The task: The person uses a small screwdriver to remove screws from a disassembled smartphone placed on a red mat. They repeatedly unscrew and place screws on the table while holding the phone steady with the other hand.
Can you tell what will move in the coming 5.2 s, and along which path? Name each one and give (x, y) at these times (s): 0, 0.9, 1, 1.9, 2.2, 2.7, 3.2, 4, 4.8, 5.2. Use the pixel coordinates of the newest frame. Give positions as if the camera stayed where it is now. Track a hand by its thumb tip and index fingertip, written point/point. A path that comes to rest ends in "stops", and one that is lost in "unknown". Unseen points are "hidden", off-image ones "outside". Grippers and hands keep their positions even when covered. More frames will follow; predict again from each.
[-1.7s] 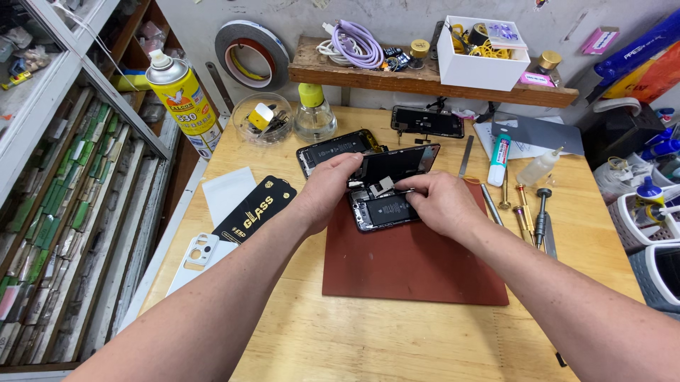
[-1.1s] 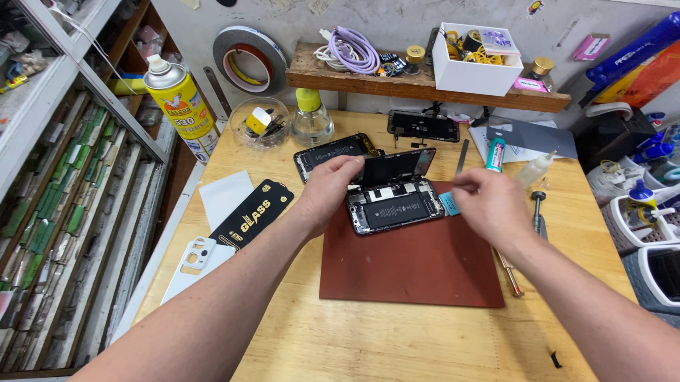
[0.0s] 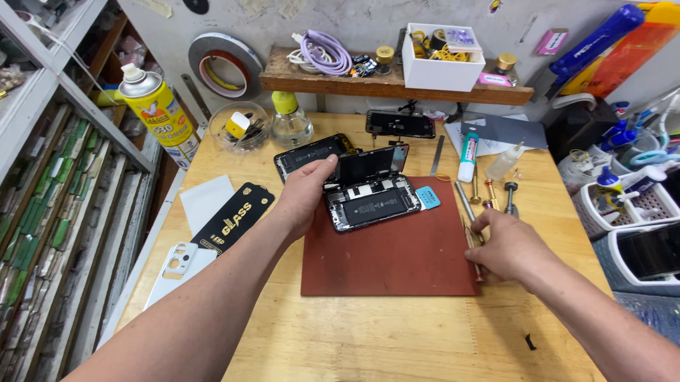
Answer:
small gold screwdriver with red cap: (472, 253) (466, 160) (440, 145) (393, 156) (385, 160) hidden hidden (391, 163) (435, 159) (429, 165)
right hand: (471, 255)/(477, 235) (463, 155)/(452, 161) (439, 142)/(431, 145) (390, 161)/(396, 129) (377, 155)/(389, 147) (374, 162)/(380, 154) (380, 157)/(376, 150) (397, 162)/(396, 152) (436, 161)/(442, 161) (434, 173)/(417, 147)

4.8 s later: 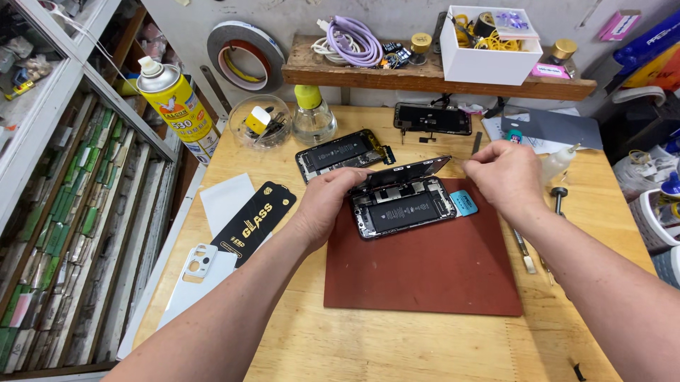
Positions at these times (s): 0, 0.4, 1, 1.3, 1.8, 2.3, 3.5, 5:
small gold screwdriver with red cap: (467, 164) (461, 171) (461, 166) (463, 168) (465, 168) (466, 154) (449, 153) (434, 162)
left hand: (359, 174)/(374, 177) (359, 176)/(374, 177) (359, 174)/(374, 175) (359, 172)/(372, 173) (359, 173)/(373, 176) (359, 171)/(373, 176) (354, 161)/(372, 171) (354, 158)/(371, 168)
right hand: (468, 165)/(475, 165) (465, 179)/(447, 149) (471, 173)/(441, 148) (474, 173)/(444, 149) (465, 172)/(450, 150) (461, 152)/(450, 147) (438, 163)/(453, 129) (427, 166)/(435, 139)

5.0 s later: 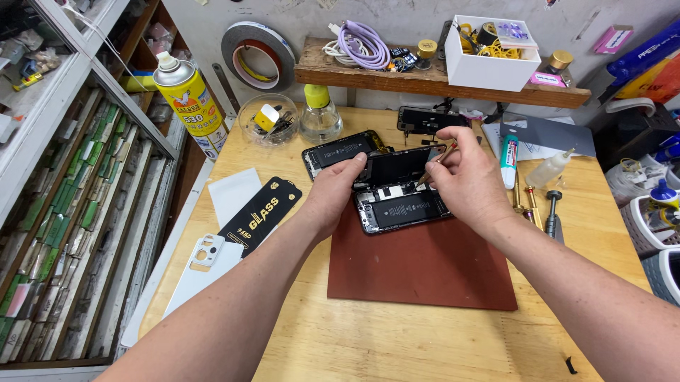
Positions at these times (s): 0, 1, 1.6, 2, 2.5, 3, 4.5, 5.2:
right hand: (432, 164)/(441, 138) (416, 171)/(412, 156) (435, 161)/(433, 135) (436, 166)/(438, 142) (433, 166)/(436, 143) (431, 167)/(433, 146) (415, 176)/(411, 163) (418, 175)/(417, 164)

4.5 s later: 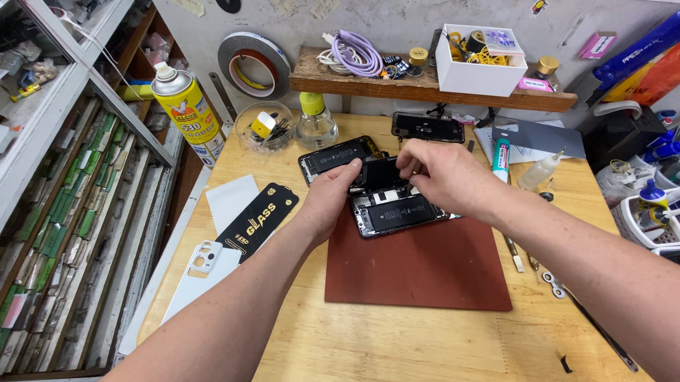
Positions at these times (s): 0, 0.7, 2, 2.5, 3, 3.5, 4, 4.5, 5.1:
small gold screwdriver with red cap: hidden hidden (474, 168) (458, 174) (456, 176) (470, 166) (499, 198) (604, 213) (455, 207)
small blue pry card: (456, 207) (456, 207) (456, 207) (456, 207) (456, 207) (456, 207) (484, 211) (563, 218) (572, 217)
right hand: (409, 179)/(405, 166) (412, 177)/(412, 167) (468, 166)/(476, 168) (461, 181)/(446, 162) (455, 182)/(437, 163) (463, 189)/(457, 169) (481, 225)/(501, 208) (564, 217)/(598, 213) (438, 211)/(447, 211)

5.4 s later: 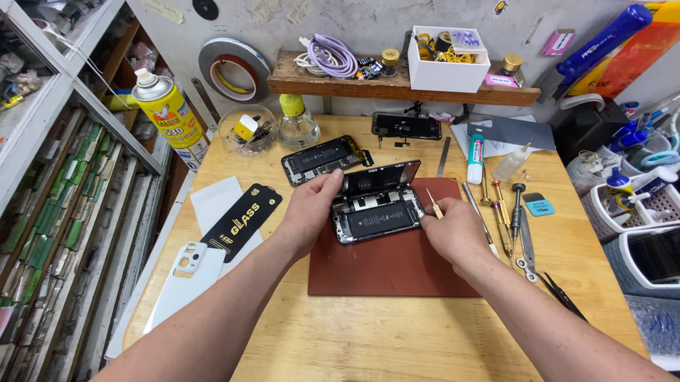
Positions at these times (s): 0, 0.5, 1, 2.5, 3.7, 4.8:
small gold screwdriver with red cap: (438, 211) (441, 221) hidden (414, 191) (388, 197) (445, 153)
right hand: (423, 217)/(427, 217) (430, 230)/(435, 222) (490, 181)/(473, 181) (400, 195)/(420, 176) (389, 196)/(376, 185) (454, 151)/(458, 152)

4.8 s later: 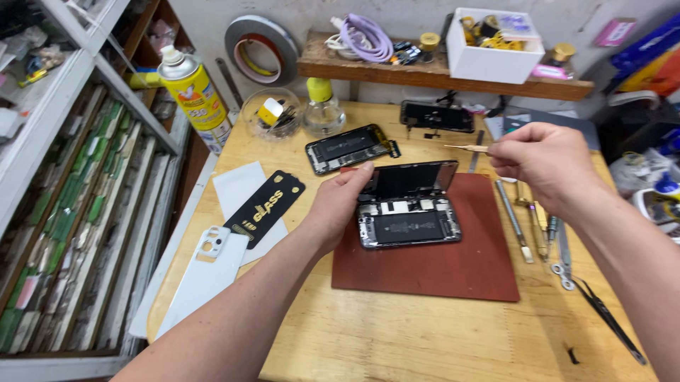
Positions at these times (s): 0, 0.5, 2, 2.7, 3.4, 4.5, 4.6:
small gold screwdriver with red cap: (480, 150) (447, 211) hidden (469, 195) (464, 164) (491, 168) (494, 182)
right hand: (491, 148)/(496, 149) (453, 208)/(455, 210) unknown

